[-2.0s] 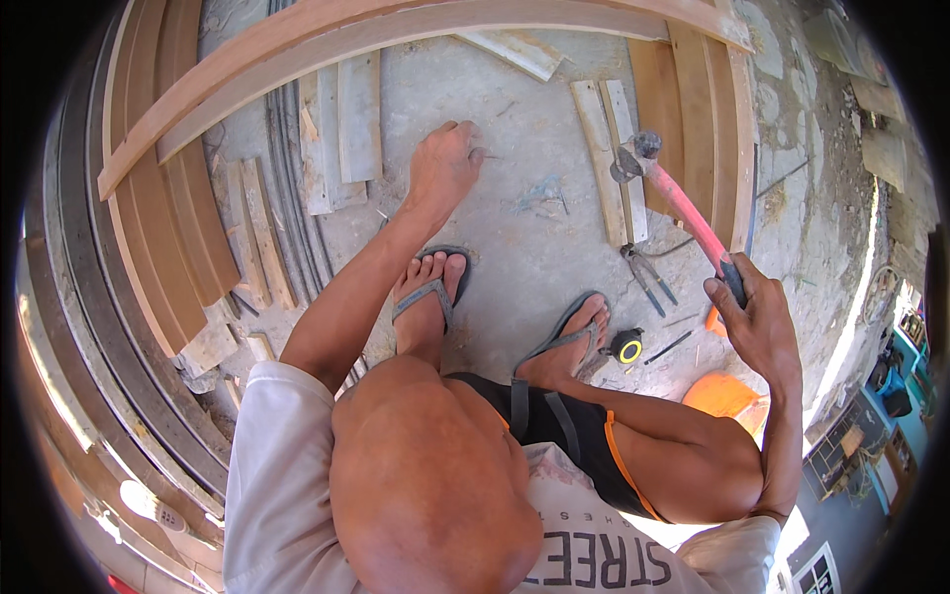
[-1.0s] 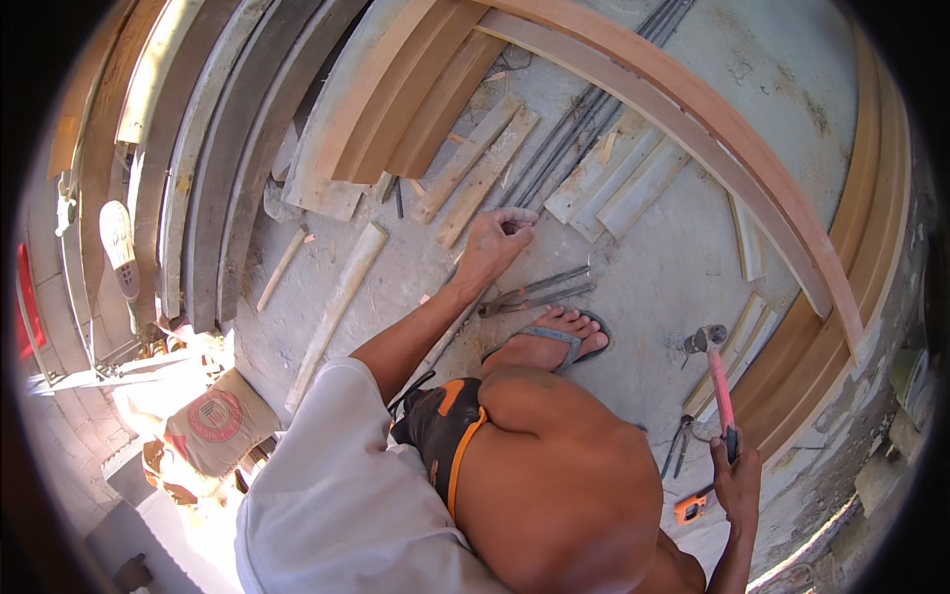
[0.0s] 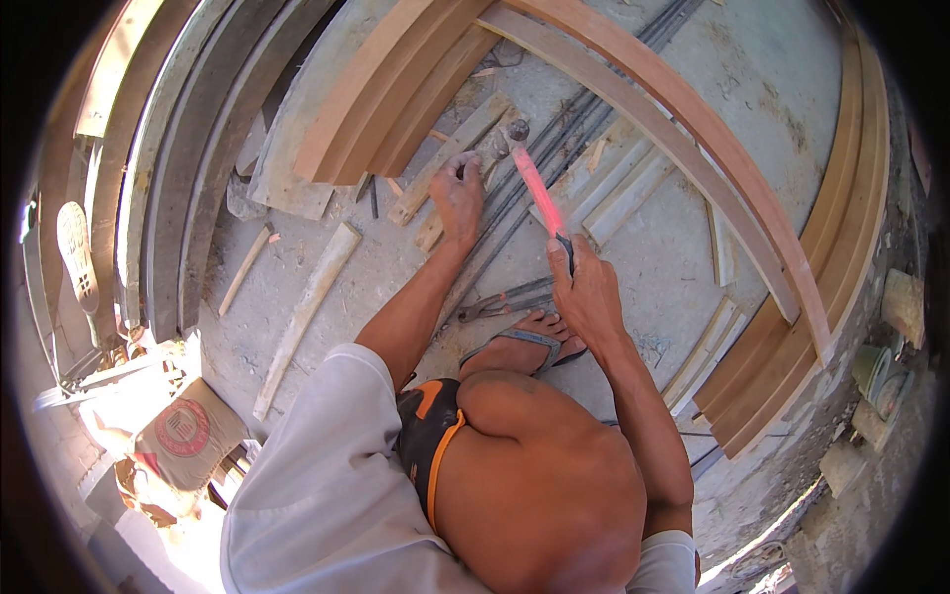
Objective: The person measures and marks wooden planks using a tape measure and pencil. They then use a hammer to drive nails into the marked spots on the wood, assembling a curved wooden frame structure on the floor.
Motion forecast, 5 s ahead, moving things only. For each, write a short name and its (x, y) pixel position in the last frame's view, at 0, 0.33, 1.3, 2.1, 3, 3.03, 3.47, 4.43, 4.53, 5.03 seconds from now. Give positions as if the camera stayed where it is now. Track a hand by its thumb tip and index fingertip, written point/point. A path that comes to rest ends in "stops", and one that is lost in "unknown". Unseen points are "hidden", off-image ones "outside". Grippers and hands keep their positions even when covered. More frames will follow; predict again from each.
hammer with pink-red handle: (536, 186) (518, 176) (504, 183) (652, 433) (633, 403) stops
yellow and black tape measure: (605, 474) (605, 474) (605, 474) (605, 474) (581, 451) (581, 452) (624, 478) (583, 545) (588, 531) (567, 476)
left hand: (475, 160)/(474, 158) (478, 162)/(476, 160) (462, 210)/(452, 187) (431, 180)/(418, 155) (760, 296)/(769, 235) (767, 314)/(779, 257) (689, 411)/(673, 377) (722, 274)/(715, 268) (723, 268)/(716, 263) (695, 324)/(683, 322)
right hand: (551, 247)/(564, 252) (535, 230)/(551, 238) (520, 234)/(535, 240) (632, 460)/(641, 461) (570, 452)/(599, 458) (571, 453)/(599, 458) (633, 484)/(637, 464) (542, 533)/(536, 533) (545, 520)/(539, 519) (578, 470)/(570, 471)

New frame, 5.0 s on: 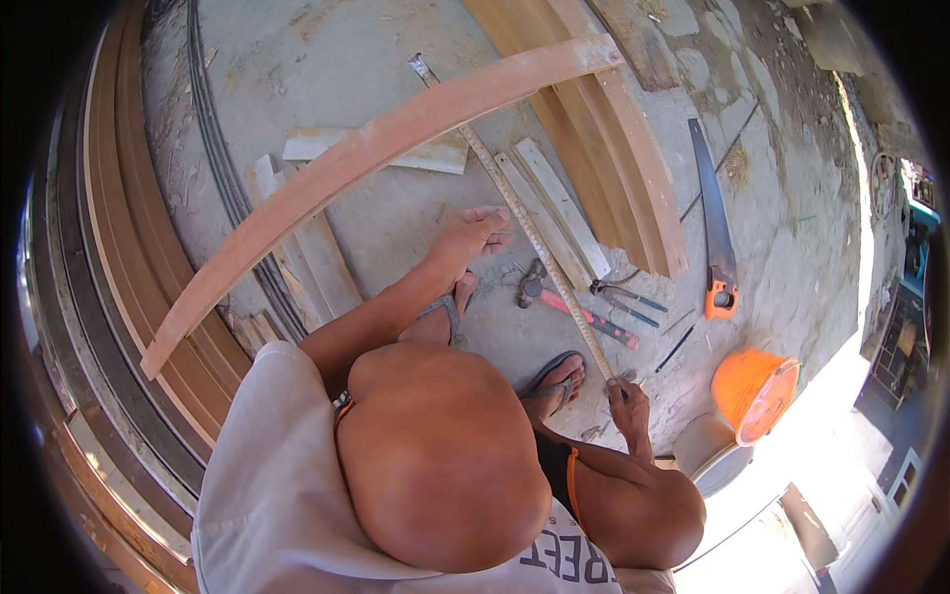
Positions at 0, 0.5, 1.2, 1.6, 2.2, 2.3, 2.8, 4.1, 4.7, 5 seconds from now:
yellow and black tape measure: (619, 389) (638, 417) (604, 332) (587, 305) (633, 409) (625, 388) (606, 358) (628, 389) (627, 358) (628, 356)
left hand: (505, 212)/(507, 215) (511, 149)/(511, 152) (427, 10)/(418, 25) (446, 50)/(437, 65) (411, 17)/(410, 24) (424, 29)/(425, 34) (432, 37)/(436, 44) (454, 6)/(459, 8) outside (474, 2)/outside
right hand: (612, 384)/(614, 386) (631, 409)/(633, 401) (602, 330)/(602, 334) (577, 297)/(578, 305) (624, 394)/(624, 395) (617, 377)/(618, 378) (600, 352)/(602, 349) (618, 381)/(619, 381) (616, 356)/(616, 357) (620, 352)/(620, 351)

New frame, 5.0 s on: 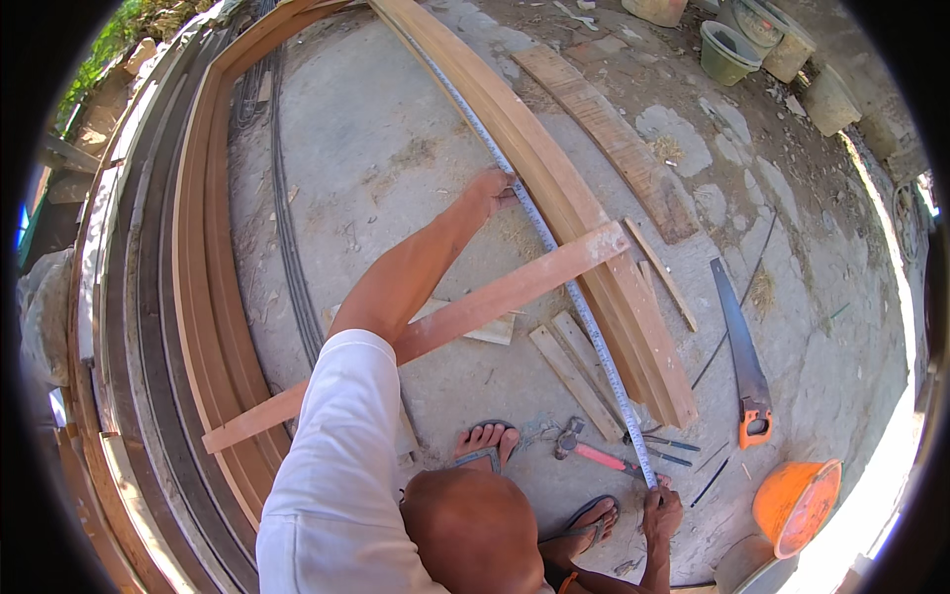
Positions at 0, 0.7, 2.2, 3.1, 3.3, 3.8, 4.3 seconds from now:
yellow and black tape measure: (656, 495) (681, 494) (685, 489) (694, 489) (695, 487) (694, 487) (689, 482)
short pale wooden plank: (573, 383) (573, 383) (573, 383) (628, 388) (630, 391) (632, 392) (637, 397)
left hand: (516, 175)/(519, 168) (525, 192)/(533, 196) (570, 350)/(539, 346) (619, 363)/(599, 340) (622, 367)/(589, 327) (624, 368)/(593, 324) (629, 375)/(599, 334)
right hand: (657, 491)/(657, 490) (680, 489)/(682, 486) (685, 484)/(688, 480) (691, 484)/(695, 480) (692, 483)/(694, 480) (691, 483)/(695, 480) (685, 479)/(688, 477)

